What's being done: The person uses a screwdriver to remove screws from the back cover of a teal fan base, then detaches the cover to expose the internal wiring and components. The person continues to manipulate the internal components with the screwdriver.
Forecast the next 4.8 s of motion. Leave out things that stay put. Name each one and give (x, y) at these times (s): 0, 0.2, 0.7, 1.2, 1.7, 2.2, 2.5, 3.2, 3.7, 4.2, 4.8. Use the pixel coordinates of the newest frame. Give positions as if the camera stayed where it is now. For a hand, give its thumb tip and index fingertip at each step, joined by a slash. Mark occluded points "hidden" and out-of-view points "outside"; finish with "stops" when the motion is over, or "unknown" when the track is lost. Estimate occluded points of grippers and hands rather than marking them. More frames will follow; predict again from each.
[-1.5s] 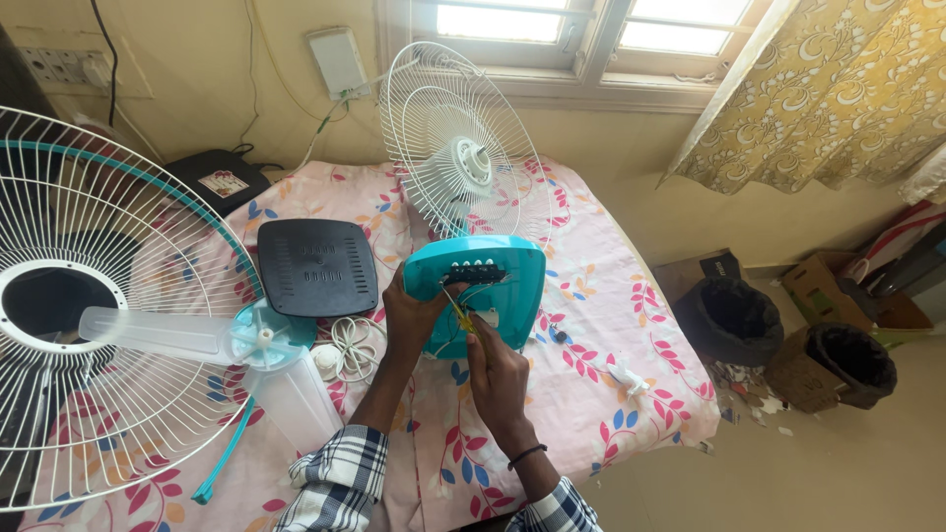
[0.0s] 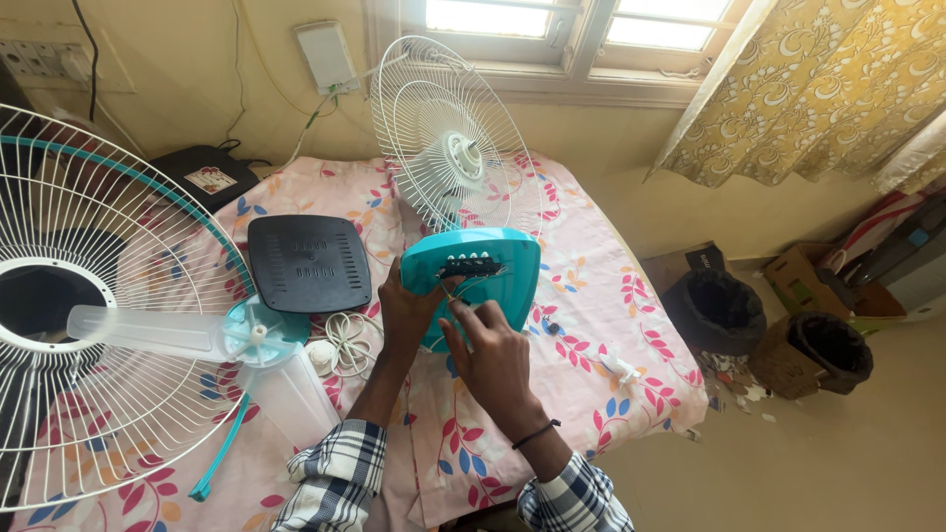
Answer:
yellow-handled screwdriver: (452, 300) (461, 308) (456, 304) (465, 312) (467, 318) (470, 313) (464, 316) (466, 314) (463, 315) (462, 309) (457, 301)
right hand: (447, 324)/(452, 303) (457, 312)/(463, 304) (460, 325)/(454, 313) (469, 327)/(467, 309) (486, 333)/(474, 327) (478, 335)/(467, 318) (479, 335)/(463, 323) (484, 331)/(466, 322) (480, 332)/(462, 321) (473, 326)/(470, 314) (468, 334)/(457, 299)

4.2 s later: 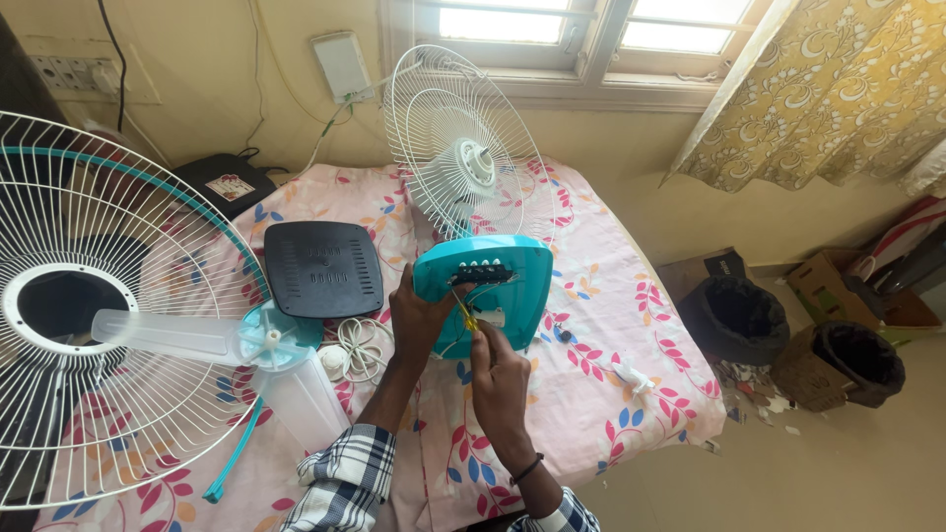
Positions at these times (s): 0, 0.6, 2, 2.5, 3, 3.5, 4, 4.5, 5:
right hand: (478, 334)/(476, 322) (473, 343)/(463, 307) (469, 334)/(475, 318) (478, 336)/(478, 315) (473, 332)/(470, 304) (458, 339)/(454, 312) (466, 337)/(461, 323) (466, 325)/(476, 315) (467, 337)/(461, 322)

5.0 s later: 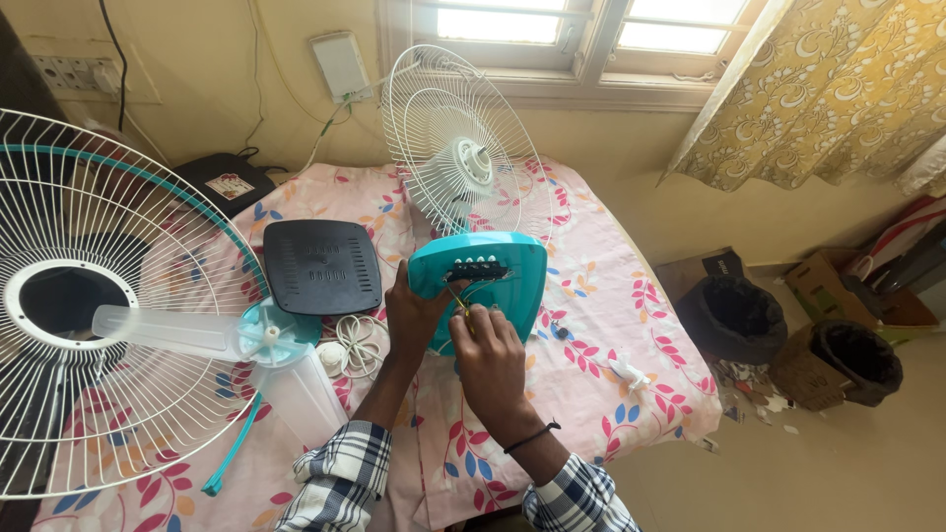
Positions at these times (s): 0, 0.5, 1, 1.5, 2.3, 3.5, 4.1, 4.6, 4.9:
yellow-handled screwdriver: (461, 307) (458, 306) (467, 315) (456, 317) (453, 308) (473, 320) (552, 342) (552, 347) (551, 351)
right hand: (465, 331)/(458, 315) (472, 340)/(465, 313) (472, 327)/(476, 315) (457, 342)/(445, 319) (451, 325)/(461, 328) (478, 340)/(470, 320) (550, 344)/(556, 330) (518, 337)/(519, 329) (446, 291)/(453, 293)

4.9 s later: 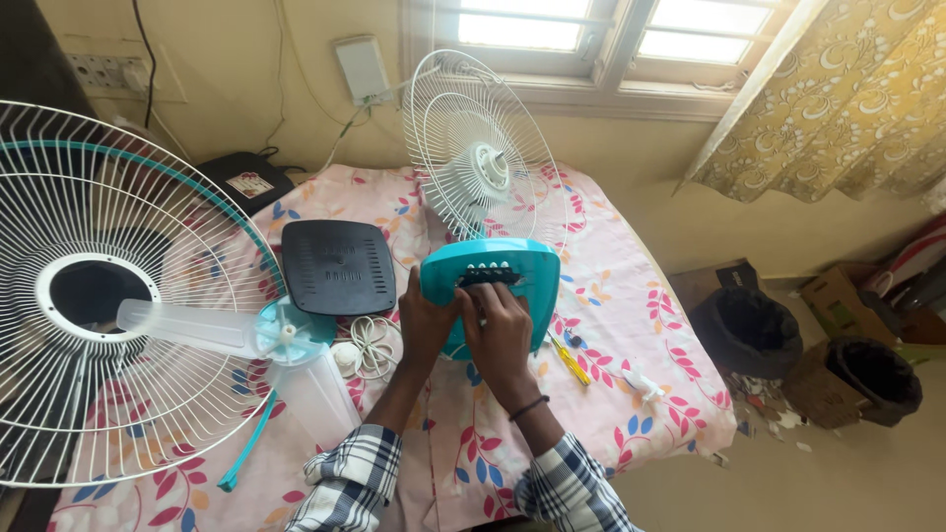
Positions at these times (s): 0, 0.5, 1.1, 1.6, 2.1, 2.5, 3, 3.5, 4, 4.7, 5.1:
right hand: (460, 295)/(466, 298) (453, 289)/(462, 291) (454, 300)/(453, 281) (452, 288)/(456, 282) (454, 305)/(453, 281) (452, 304)/(449, 289) (455, 298)/(454, 279) (455, 302)/(453, 279) (497, 321)/(486, 293) (580, 311)/(596, 295) (574, 313)/(586, 294)

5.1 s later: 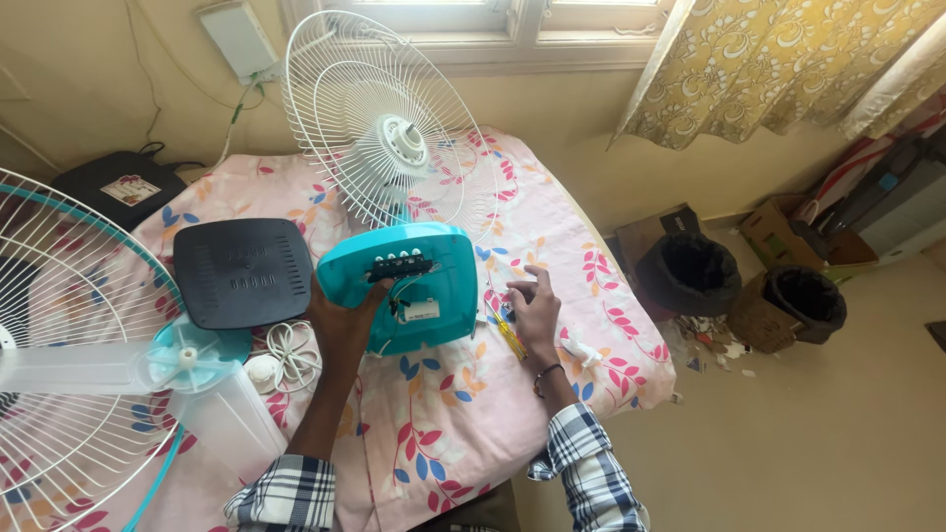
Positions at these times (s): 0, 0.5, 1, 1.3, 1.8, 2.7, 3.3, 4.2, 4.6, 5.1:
yellow-handled screwdriver: (506, 332) (506, 332) (506, 332) (506, 332) (502, 332) (480, 321) (451, 284) (446, 375) (460, 345) (460, 325)
black switch block with white buttons: (399, 266) (399, 266) (399, 266) (399, 266) (399, 266) (399, 266) (410, 272) (380, 352) (377, 375) (365, 374)
left hand: (388, 282)/(349, 262) (385, 282)/(349, 266) (379, 310)/(349, 284) (376, 339)/(334, 309) (418, 348)/(389, 315) (371, 290)/(365, 267) (375, 286)/(375, 273) (347, 353)/(347, 344) (347, 359)/(353, 348) (340, 358)/(341, 346)
right hand: (513, 291)/(523, 270) (526, 295)/(524, 283) (516, 303)/(512, 294) (516, 307)/(512, 296) (495, 343)/(511, 330) (457, 315)/(473, 304) (443, 287)/(443, 259) (432, 358)/(439, 342) (446, 344)/(458, 329) (464, 344)/(464, 322)

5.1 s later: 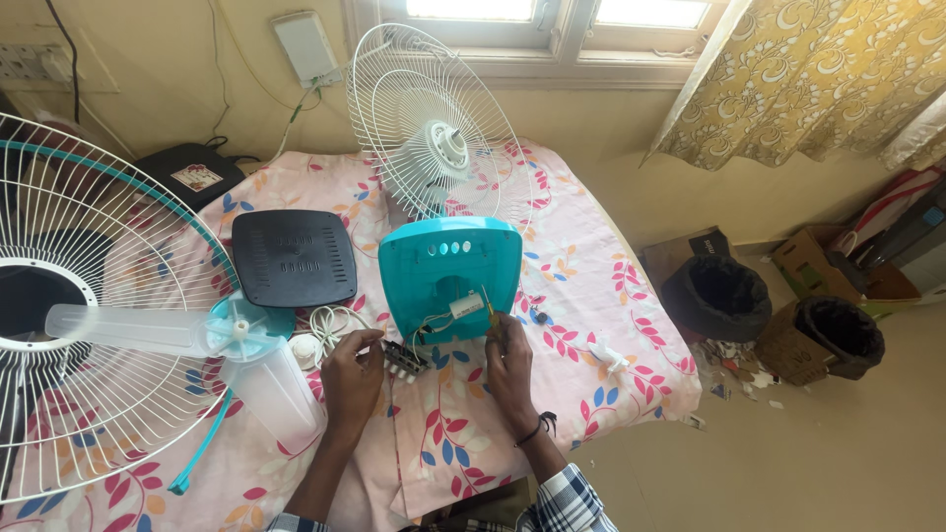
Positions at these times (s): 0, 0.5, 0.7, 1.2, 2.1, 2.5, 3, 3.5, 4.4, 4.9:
left hand: (378, 341)/(379, 330) (436, 313)/(410, 291) (428, 296)/(345, 266) (435, 296)/(425, 282) stops

